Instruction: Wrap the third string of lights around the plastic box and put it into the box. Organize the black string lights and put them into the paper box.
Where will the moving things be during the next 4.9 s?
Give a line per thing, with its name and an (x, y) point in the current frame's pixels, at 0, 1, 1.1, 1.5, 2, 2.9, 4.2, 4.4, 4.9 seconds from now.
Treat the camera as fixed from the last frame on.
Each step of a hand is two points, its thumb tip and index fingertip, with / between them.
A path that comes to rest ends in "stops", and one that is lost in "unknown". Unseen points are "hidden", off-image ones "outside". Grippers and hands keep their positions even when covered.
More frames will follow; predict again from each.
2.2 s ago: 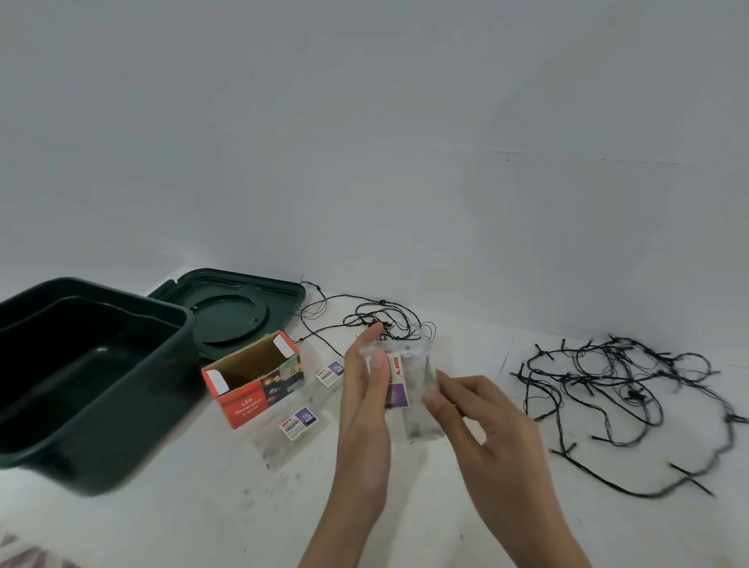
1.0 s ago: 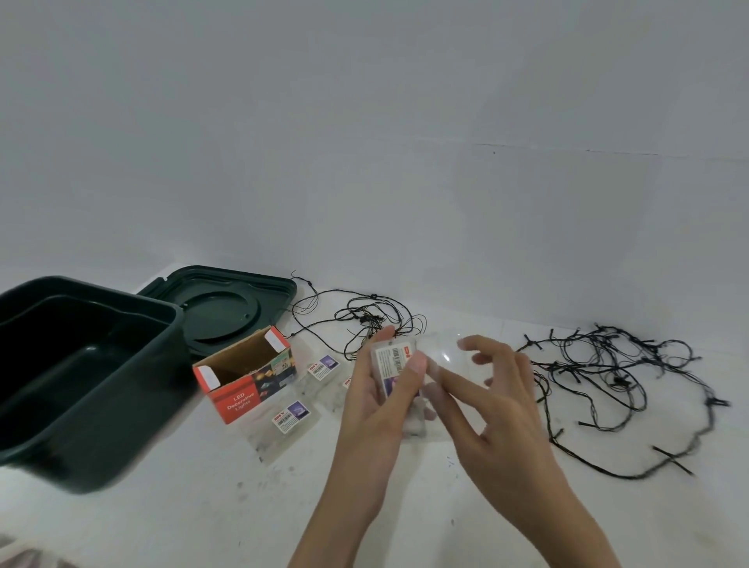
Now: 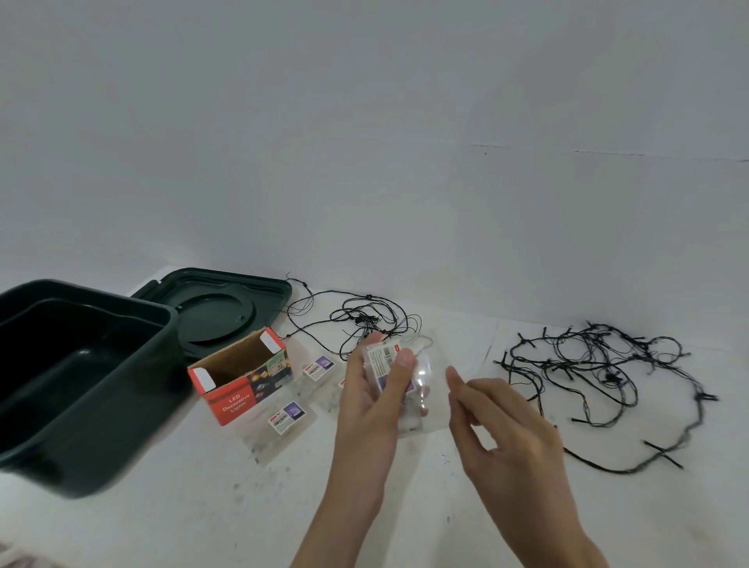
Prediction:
clear plastic box with purple label: (398, 382) (414, 381) (412, 380) (400, 376) (396, 383) (446, 430) (353, 442) (306, 463) (306, 463)
left hand: (414, 354)/(407, 333) (433, 354)/(408, 326) (428, 352)/(406, 325) (447, 369)/(398, 330) (447, 384)/(390, 327) (438, 464)/(435, 384) (358, 393)/(352, 358) (340, 418)/(340, 374) (299, 435)/(305, 396)
right hand: (457, 394)/(446, 377) (464, 406)/(449, 377) (466, 408)/(445, 378) (449, 396)/(440, 348) (451, 398)/(423, 382) (453, 436)/(435, 390) (364, 459)/(353, 421) (360, 453)/(345, 419) (355, 384)/(341, 363)

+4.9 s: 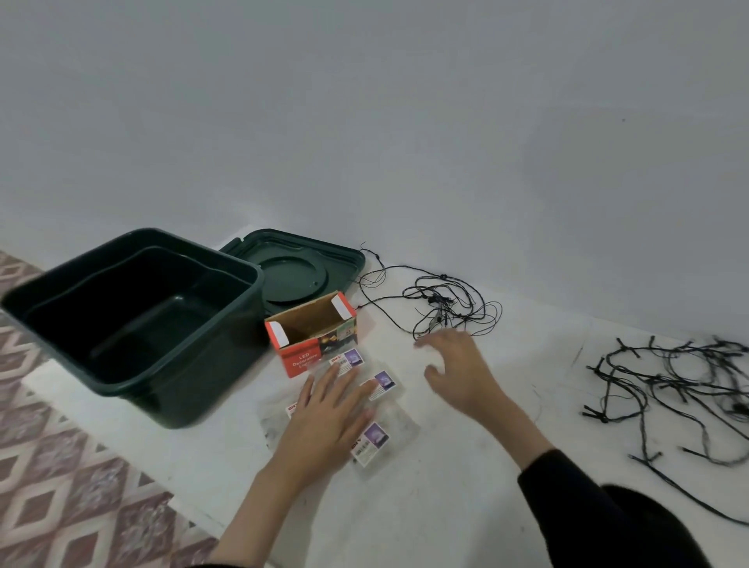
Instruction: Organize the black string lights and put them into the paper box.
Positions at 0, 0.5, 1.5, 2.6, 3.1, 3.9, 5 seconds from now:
thin black knotted light string: (440, 302) (443, 306) outside outside outside hidden hidden
left hand: (371, 410)/(376, 370) (409, 334)/(412, 302) (575, 238)/(585, 261) outside outside/(706, 196) unknown
right hand: (430, 367)/(414, 342) (459, 288)/(456, 293) unknown

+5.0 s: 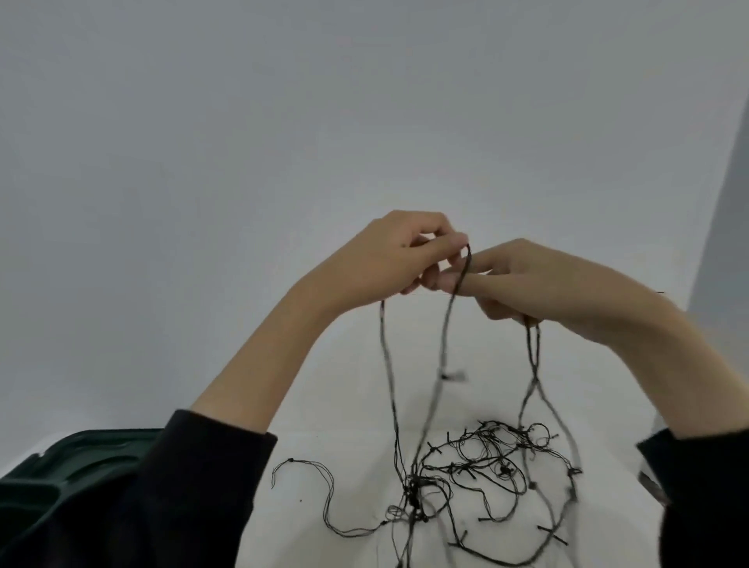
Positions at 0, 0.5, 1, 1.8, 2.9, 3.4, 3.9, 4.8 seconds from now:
thin black knotted light string: (442, 375) (556, 341) (518, 350) (550, 394) (489, 367) (473, 402) (385, 397) (376, 393)
left hand: (467, 232)/(456, 265) (369, 316)/(373, 336) (389, 312)/(382, 337) (365, 320)/(370, 341) (364, 351)/(364, 375) (364, 312)/(368, 325) (297, 294)/(301, 301) (313, 301)/(323, 310)
right hand: (433, 271)/(439, 301) (529, 223)/(547, 255) (492, 251)/(502, 285) (481, 343)/(475, 308) (471, 309)/(488, 335) (460, 338)/(433, 310) (457, 363)/(443, 373) (396, 364)/(393, 382)

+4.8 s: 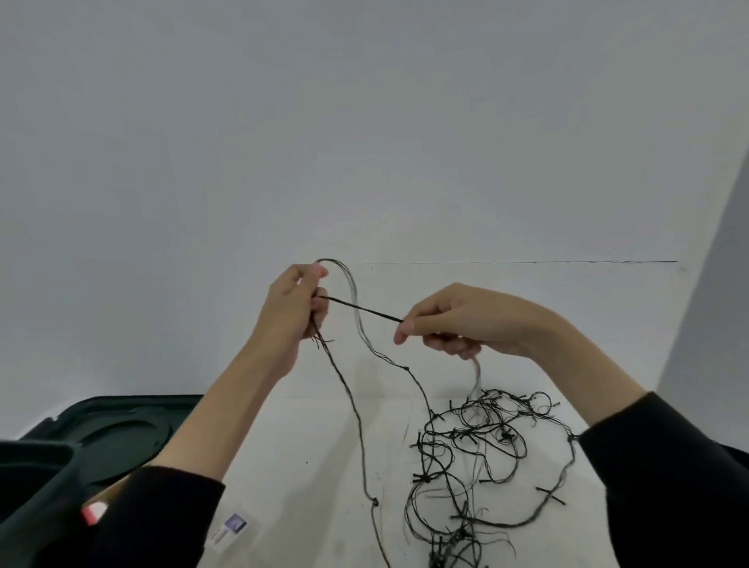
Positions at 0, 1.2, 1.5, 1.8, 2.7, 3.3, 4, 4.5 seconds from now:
thin black knotted light string: (380, 357) (390, 381) (407, 389) (387, 392) (422, 324) (350, 271) (388, 211) (404, 270)
left hand: (315, 266)/(326, 275) (374, 297)/(396, 304) (378, 313)/(386, 335) (378, 292)/(379, 317) (334, 313)/(334, 294) (262, 214)/(281, 216) (336, 286)/(355, 294) (445, 357)/(445, 351)
right hand: (401, 328)/(398, 346) (371, 304)/(363, 307) (408, 299)/(400, 301) (406, 305)/(420, 320) (372, 230)/(378, 256) (436, 327)/(425, 345) (398, 88)/(379, 101) (395, 85)/(372, 95)

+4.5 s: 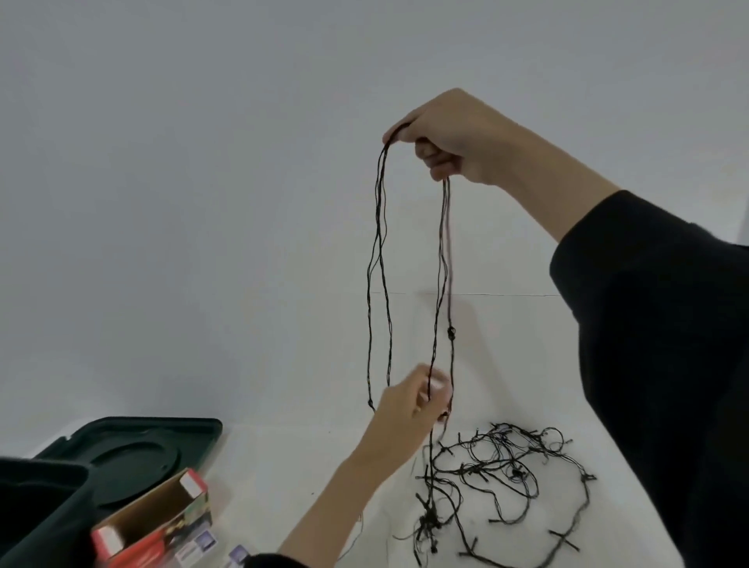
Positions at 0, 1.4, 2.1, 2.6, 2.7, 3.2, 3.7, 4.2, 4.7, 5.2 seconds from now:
thin black knotted light string: (415, 305) (408, 305) (383, 278) (338, 277) (333, 267) (345, 352) (367, 361) (392, 346) (405, 413) (388, 427)
left hand: (455, 391)/(455, 384) (342, 453)/(353, 414) (405, 242)/(421, 268) (340, 282)/(349, 297) (331, 263)/(334, 278) (378, 265)/(371, 285) (403, 243)/(401, 263) (352, 268)/(342, 281) (373, 345)/(365, 339) (423, 395)/(422, 385)
right hand: (410, 137)/(389, 145) (397, 129)/(384, 139) (406, 88)/(415, 98) (526, 189)/(523, 183) (526, 239)/(524, 230) (413, 424)/(406, 395) (332, 376)/(343, 332) (396, 369)/(383, 384) (409, 373)/(404, 379) (395, 374)/(381, 385)

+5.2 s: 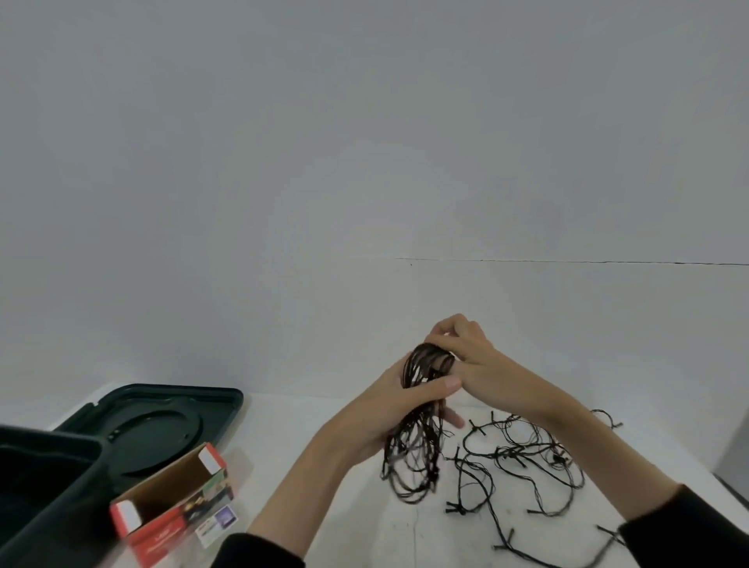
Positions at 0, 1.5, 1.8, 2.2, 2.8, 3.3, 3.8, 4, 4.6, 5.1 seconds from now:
thin black knotted light string: (419, 419) (116, 512) (123, 516) (232, 458) (452, 549) (448, 564) outside outside (413, 536) hidden
red cardboard LED lights box: (171, 504) (171, 504) (73, 494) (277, 479) outside outside outside (407, 567) (401, 540) (320, 453)
black string lights with bulbs: (527, 460) (527, 460) (527, 460) (527, 460) (527, 460) (527, 460) (527, 460) (527, 460) (527, 460) (510, 461)
left hand: (463, 385)/(460, 370) (104, 449)/(93, 480) (109, 456)/(96, 487) (225, 402)/(213, 431) (478, 532)/(455, 544) outside (425, 564)/outside (399, 524)/(417, 503) (412, 561)/(411, 479) (312, 457)/(312, 412)
right hand: (427, 357)/(410, 369) (224, 475)/(205, 461) (211, 477)/(203, 471) (355, 489)/(346, 478) outside outside (432, 562)/(428, 556) outside (429, 504)/(413, 507) (454, 503)/(461, 490)

